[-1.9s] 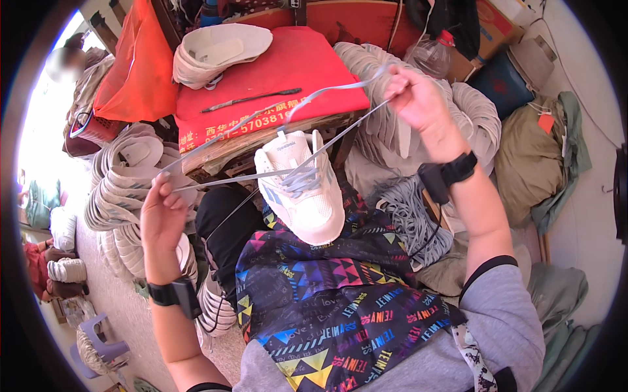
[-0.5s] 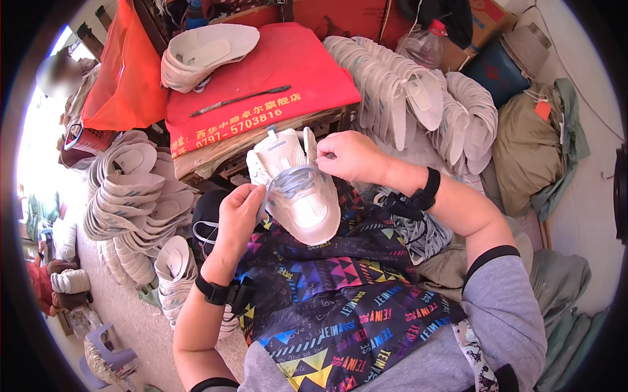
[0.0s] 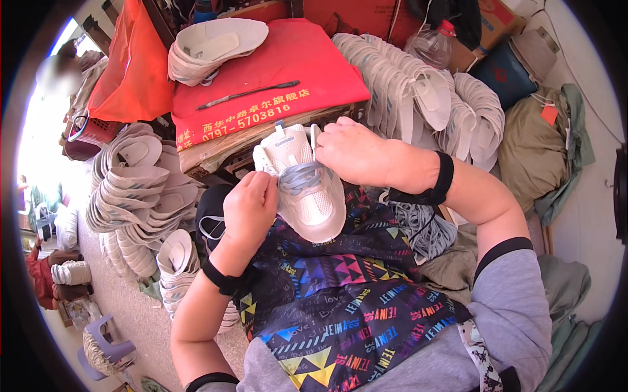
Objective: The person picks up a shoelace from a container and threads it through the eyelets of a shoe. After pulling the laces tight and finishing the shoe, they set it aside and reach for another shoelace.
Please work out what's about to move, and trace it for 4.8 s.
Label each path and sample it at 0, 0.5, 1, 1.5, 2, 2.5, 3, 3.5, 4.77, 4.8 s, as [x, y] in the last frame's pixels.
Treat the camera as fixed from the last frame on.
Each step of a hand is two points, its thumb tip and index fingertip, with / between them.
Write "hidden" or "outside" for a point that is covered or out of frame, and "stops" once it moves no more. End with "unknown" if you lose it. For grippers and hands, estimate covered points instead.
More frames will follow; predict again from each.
light blue shoelace: [299, 177] [301, 179] [300, 179] [287, 190] [290, 180] [290, 186] [289, 181] [295, 189] [295, 180] [297, 180]
left hand: [273, 179]/[267, 186] [264, 185]/[270, 171] [277, 178]/[270, 177] [302, 158]/[300, 165] [236, 179]/[245, 169] [246, 188]/[249, 174] [251, 182]/[254, 171] [277, 184]/[275, 180] [272, 173]/[266, 174] [274, 173]/[268, 173]
right hand: [334, 163]/[333, 159] [335, 165]/[324, 155] [313, 161]/[323, 154] [325, 157]/[329, 157] [304, 151]/[302, 146] [300, 160]/[297, 155] [300, 159]/[293, 147] [291, 158]/[284, 149] [233, 145]/[230, 138] [236, 143]/[234, 137]

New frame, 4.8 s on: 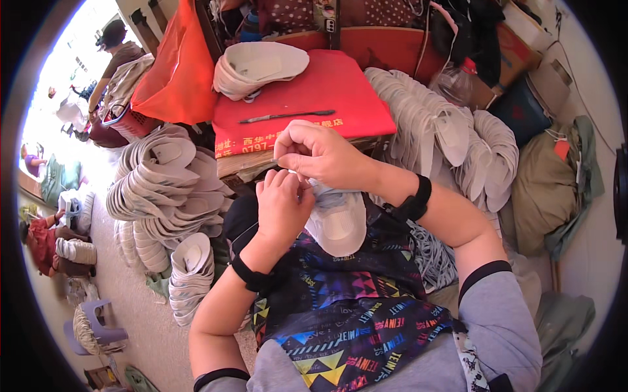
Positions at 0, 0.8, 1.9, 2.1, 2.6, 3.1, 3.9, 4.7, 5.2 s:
left hand: [307, 191]/[302, 190] [320, 190]/[320, 182] [303, 213]/[299, 209] [305, 210]/[302, 207] [304, 196]/[302, 193] [311, 183]/[308, 172] [210, 186]/[205, 183] [148, 201]/[145, 201] [312, 191]/[308, 187]
right hand: [282, 158]/[281, 153] [305, 150]/[304, 148] [408, 141]/[412, 139] [432, 129]/[436, 128] [512, 136]/[516, 135] [390, 171]/[390, 168] [346, 190]/[348, 182] [347, 183]/[342, 175] [337, 173]/[338, 168]

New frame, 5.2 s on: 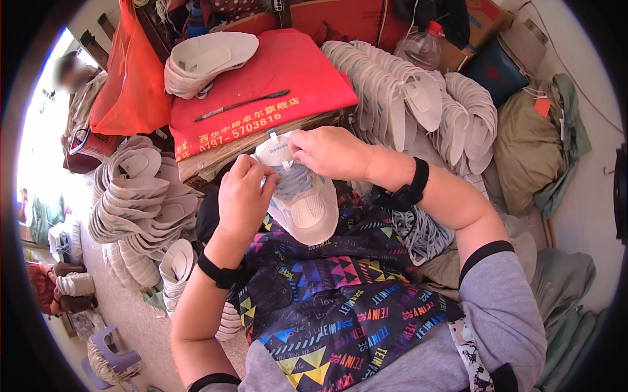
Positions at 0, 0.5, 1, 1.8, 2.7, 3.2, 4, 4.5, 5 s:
left hand: [274, 178]/[269, 175] [273, 179]/[270, 180] [265, 175]/[254, 169] [260, 177]/[257, 190] [137, 248]/[138, 244] [139, 242]/[140, 231] [263, 189]/[263, 195] [257, 184]/[258, 173] [264, 190]/[260, 182]
right hand: [297, 155]/[298, 150] [298, 160]/[299, 155] [303, 136]/[307, 147] [295, 165]/[304, 160] [386, 139]/[381, 143] [457, 137]/[455, 132] [315, 161]/[315, 153] [313, 156]/[304, 146] [308, 167]/[311, 162]

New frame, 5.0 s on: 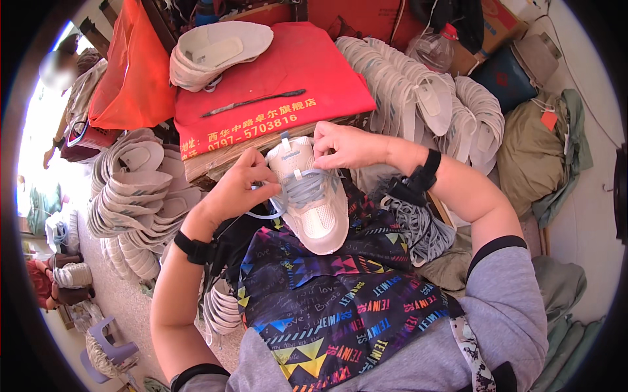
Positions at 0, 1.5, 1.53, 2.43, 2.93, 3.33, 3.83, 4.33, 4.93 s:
white sneaker upper: [307, 195] [312, 217] [313, 217] [307, 195] stops
light blue shoelace: [303, 187] [307, 174] [308, 174] [302, 182] stops
left hand: [274, 194]/[270, 186] [299, 152]/[300, 131] [304, 150]/[309, 132] [136, 177]/[142, 179] [109, 189]/[116, 179] [217, 168]/[228, 165] [260, 177]/[268, 183] [271, 181]/[268, 182] [277, 176]/[271, 177]

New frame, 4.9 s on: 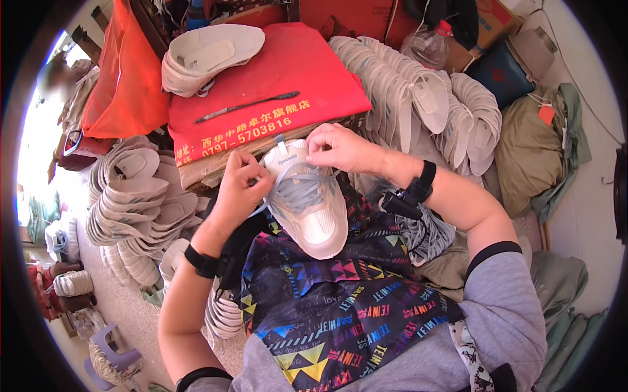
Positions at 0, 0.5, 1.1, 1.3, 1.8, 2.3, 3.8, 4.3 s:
left hand: [272, 181]/[266, 182] [245, 111]/[256, 119] [219, 170]/[224, 157] [223, 180]/[225, 164] [252, 180]/[252, 158] [261, 185]/[267, 159] [278, 193]/[267, 183] [250, 202]/[248, 197]
right hand: [309, 164]/[316, 162] [271, 102]/[267, 110] [318, 104]/[313, 118] [324, 129]/[320, 143] [323, 159]/[327, 164] [322, 150]/[324, 141] [308, 180]/[315, 166] [330, 148]/[329, 151]

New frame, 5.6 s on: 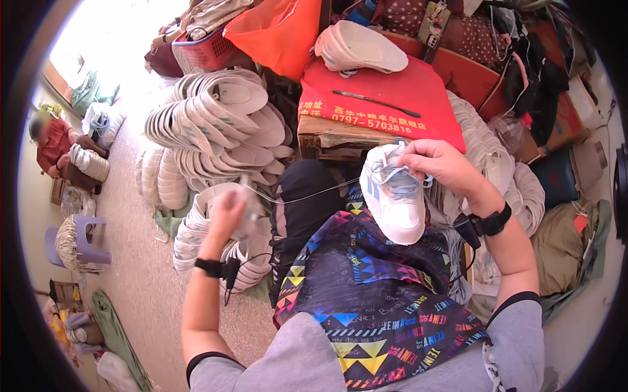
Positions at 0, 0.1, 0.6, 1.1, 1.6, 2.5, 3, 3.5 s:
white sneaker upper: [394, 193] [396, 195] [412, 215] [412, 215] [420, 251] [414, 240] [416, 239] hidden
white sneaker upper: [238, 206] [214, 172] [339, 151] [399, 175] [404, 188] [397, 187] [404, 185] [413, 187]
left hand: [243, 203]/[237, 193] [224, 183]/[217, 167] [284, 124]/[289, 93] [379, 140]/[357, 114] [397, 159]/[390, 129] [381, 207]/[379, 204] [377, 208]/[379, 209] [393, 242]/[405, 232]
right hand: [407, 162]/[402, 168] [395, 161]/[389, 163] [382, 166]/[374, 149] [430, 150]/[413, 149] [412, 153]/[422, 135] [454, 227]/[450, 228] [445, 261]/[444, 262] [446, 259]/[446, 259]

